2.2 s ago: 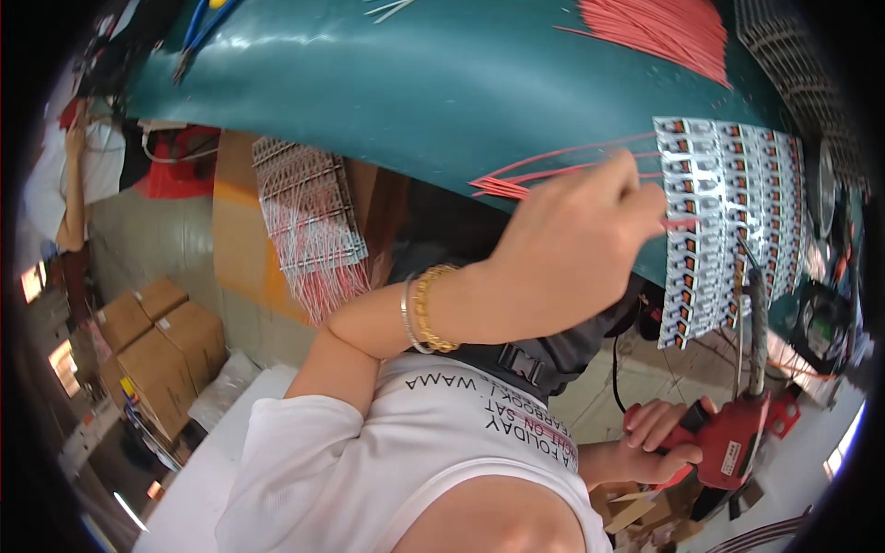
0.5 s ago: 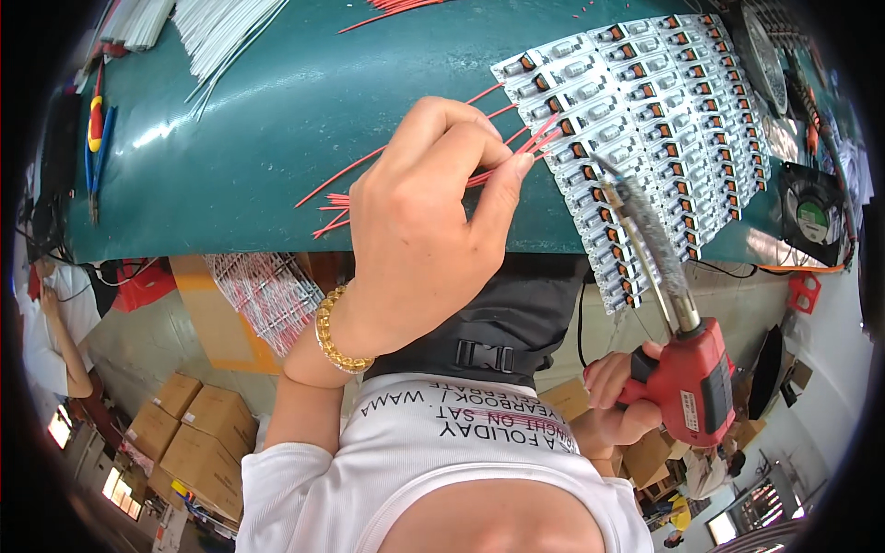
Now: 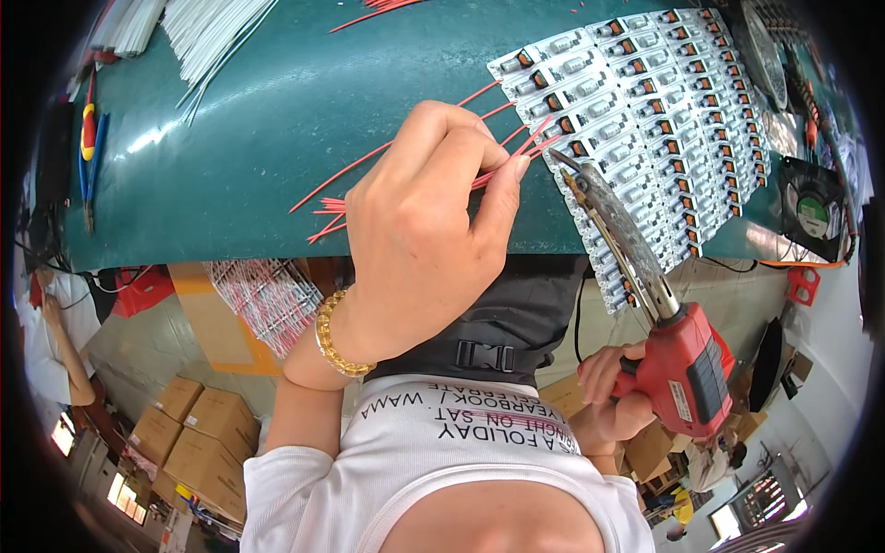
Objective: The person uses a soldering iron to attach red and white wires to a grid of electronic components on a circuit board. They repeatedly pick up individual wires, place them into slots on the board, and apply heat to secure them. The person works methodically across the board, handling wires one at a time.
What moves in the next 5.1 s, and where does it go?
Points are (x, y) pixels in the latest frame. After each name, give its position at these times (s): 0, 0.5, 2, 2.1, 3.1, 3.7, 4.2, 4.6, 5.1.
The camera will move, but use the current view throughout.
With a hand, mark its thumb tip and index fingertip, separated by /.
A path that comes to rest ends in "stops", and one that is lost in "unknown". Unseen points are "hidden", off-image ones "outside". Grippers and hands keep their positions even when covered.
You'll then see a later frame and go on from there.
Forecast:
red soldering gun: (676, 336) (683, 345) (668, 347) (668, 347) (669, 365) (669, 364) (675, 385) (652, 372) (666, 379)
small bunch of red wires: (440, 191) (440, 190) (449, 217) (450, 215) (460, 235) (456, 234) (470, 246) stops
left hand: (505, 159)/(489, 165) (509, 162)/(490, 169) (502, 189)/(491, 195) (503, 188)/(492, 194) (503, 222)/(499, 225) (503, 215)/(497, 221) (515, 235)/(510, 241) stops
right hand: (644, 411)/(629, 343) (642, 415)/(640, 333) (632, 418)/(625, 349) (630, 416)/(623, 350) (637, 428)/(631, 358) (629, 428)/(626, 352) (638, 442)/(641, 358) (600, 425)/(614, 369) (627, 440)/(629, 355)

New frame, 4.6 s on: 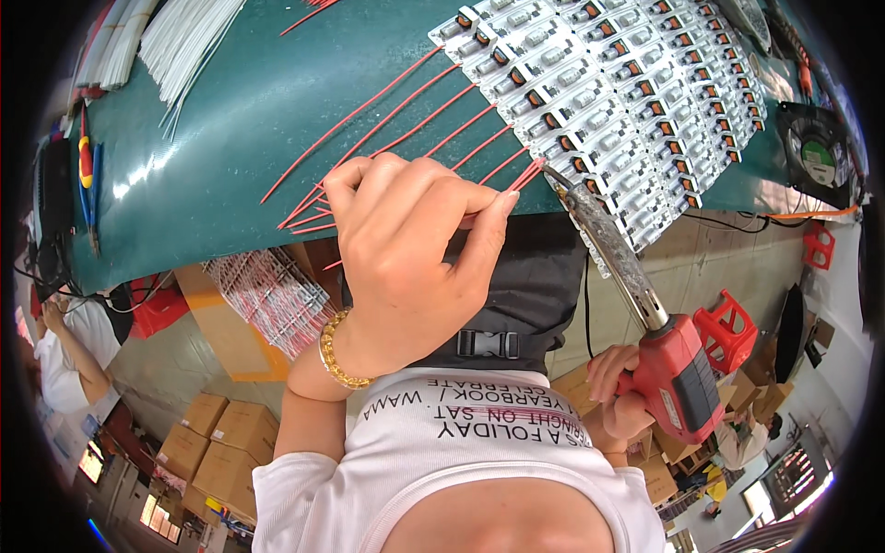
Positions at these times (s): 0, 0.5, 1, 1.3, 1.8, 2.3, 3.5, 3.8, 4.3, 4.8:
red soldering gun: (666, 344) (680, 350) (669, 354) (679, 361) (675, 360) (677, 358) (681, 373) (671, 371) (672, 372) (665, 370)
small bunch of red wires: (442, 221) (437, 218) (452, 236) (455, 235) (455, 238) (452, 237) (455, 231) (460, 248) stops
left hand: (488, 198)/(482, 208) (485, 196)/(481, 204) (496, 218)/(493, 222) (499, 215)/(495, 223) (499, 214)/(495, 223) (498, 214)/(491, 224) (503, 222)/(499, 221) (511, 232)/(511, 233) stops
right hand: (613, 406)/(625, 345) (640, 422)/(638, 327) (625, 416)/(631, 351) (640, 426)/(637, 347) (640, 413)/(632, 350) (636, 423)/(636, 331) (636, 427)/(642, 346) (632, 429)/(638, 349) stops

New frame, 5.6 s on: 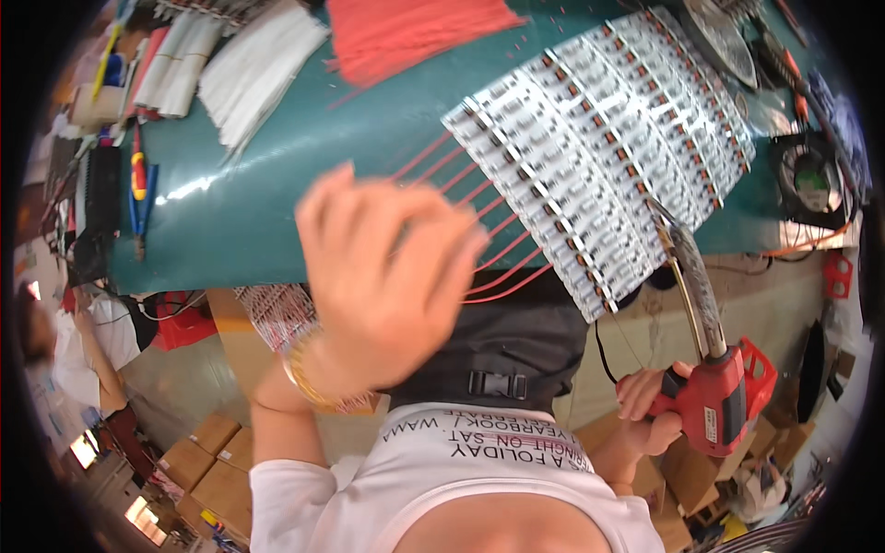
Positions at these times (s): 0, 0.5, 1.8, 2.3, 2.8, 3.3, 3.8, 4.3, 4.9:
red soldering gun: (718, 375) (718, 346) (660, 409) (657, 410) (665, 420) (813, 162) (717, 400) (667, 419) (668, 426)
small bunch of red wires: hidden (410, 12) (488, 315) (485, 318) (484, 316) (371, 303) (479, 322) (495, 325) (492, 326)
left hand: (459, 223)/(457, 205) (453, 21)/(442, 19) (515, 298)/(499, 313) (516, 297)/(499, 312) (515, 295)/(498, 309) (366, 308)/(358, 310) (510, 309)/(495, 320) (520, 304)/(506, 319) (518, 306)/(506, 317)
right hand: (674, 432)/(679, 354) (680, 399)/(681, 337) (621, 467)/(628, 406) (615, 469)/(627, 406) (634, 473)/(647, 398) (794, 219)/(788, 201) (688, 461)/(686, 382) (630, 474)/(634, 413) (636, 481)/(641, 407)

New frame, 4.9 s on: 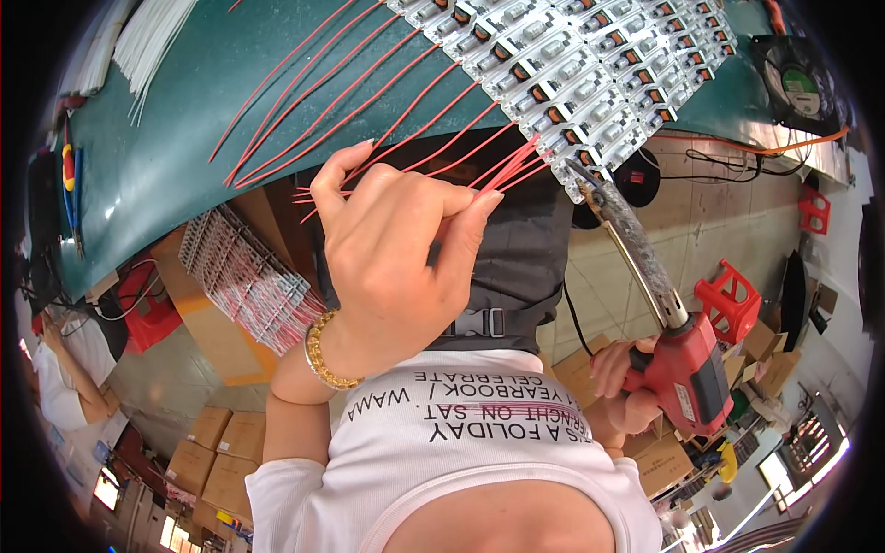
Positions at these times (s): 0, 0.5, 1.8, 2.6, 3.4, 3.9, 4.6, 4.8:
red soldering gun: (683, 343) (672, 352) (683, 354) (684, 368) (679, 363) (713, 297) (719, 217) (717, 215)
small bunch of red wires: (444, 227) (468, 249) (470, 251) (493, 236) (496, 240) outside hidden hidden
left hand: (475, 198)/(460, 212) (489, 225)/(480, 234) (494, 226)/(482, 238) (524, 222)/(511, 227) (529, 217)/(513, 230) outside outside outside
right hand: (655, 414)/(646, 323) (646, 420)/(636, 345) (652, 413)/(648, 331) (657, 424)/(650, 348) (651, 415)/(645, 346) (686, 366)/(676, 285) (693, 293)/(683, 210) (684, 291)/(677, 209)

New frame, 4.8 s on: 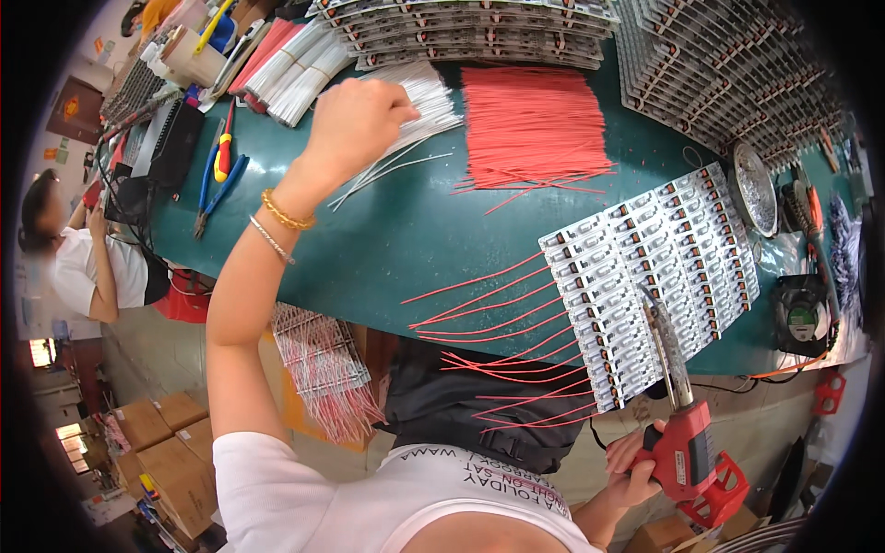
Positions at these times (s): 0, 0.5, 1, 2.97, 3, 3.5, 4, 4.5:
red soldering gun: (684, 423) (689, 423) (690, 424) (653, 400) (652, 398) (651, 395) (666, 418) (655, 416)
small bunch of white wires: (380, 111) (384, 94) (429, 234) (486, 282) (486, 282) (488, 283) (489, 295) (490, 296)
left hand: (407, 108)/(396, 111) (391, 126)/(390, 126) (456, 221)/(448, 221) (518, 271)/(512, 268) (518, 270)/(511, 268) (519, 268)/(511, 267) (521, 281)/(519, 277) (521, 280)/(516, 280)
right hand: (648, 464)/(662, 416) (651, 468)/(662, 414) (649, 472)/(656, 407) (615, 469)/(623, 403) (613, 467)/(621, 405) (615, 469)/(618, 398) (631, 487)/(634, 410) (619, 481)/(622, 420)

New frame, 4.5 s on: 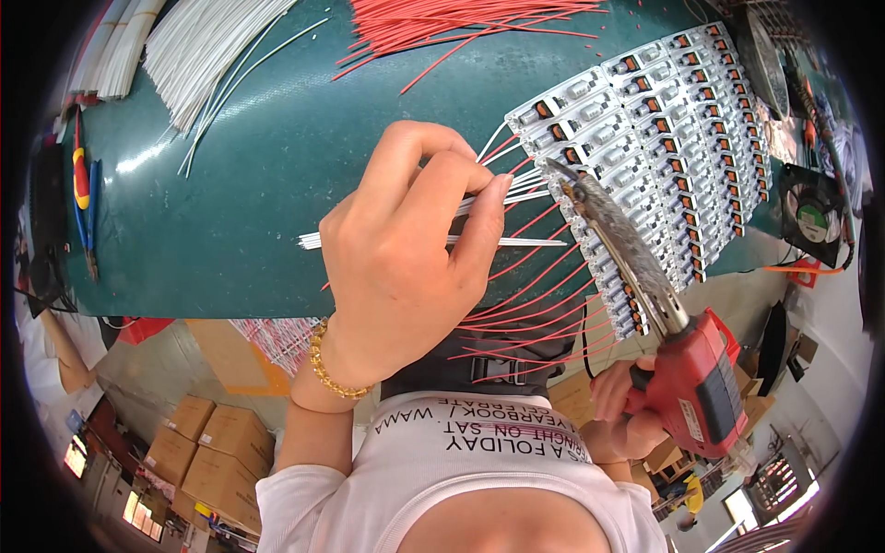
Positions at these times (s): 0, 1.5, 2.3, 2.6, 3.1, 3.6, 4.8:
red soldering gun: (684, 346) (679, 358) (685, 360) (685, 371) (666, 365) (682, 366) (658, 373)
small bunch of white wires: (437, 223) (448, 242) (457, 240) (463, 259) (466, 261) (468, 266) (475, 278)
left hand: (483, 186)/(475, 188) (496, 211)/(491, 207) (498, 205)/(490, 207) (506, 225)/(507, 218) (509, 228)/(514, 225) (500, 211)/(512, 203) (515, 242)/(523, 246)
right hand: (651, 435)/(641, 345) (649, 438)/(638, 347) (649, 440)/(642, 340) (651, 445)/(645, 349) (641, 440)/(632, 361) (646, 441)/(643, 345) (636, 442)/(635, 370)

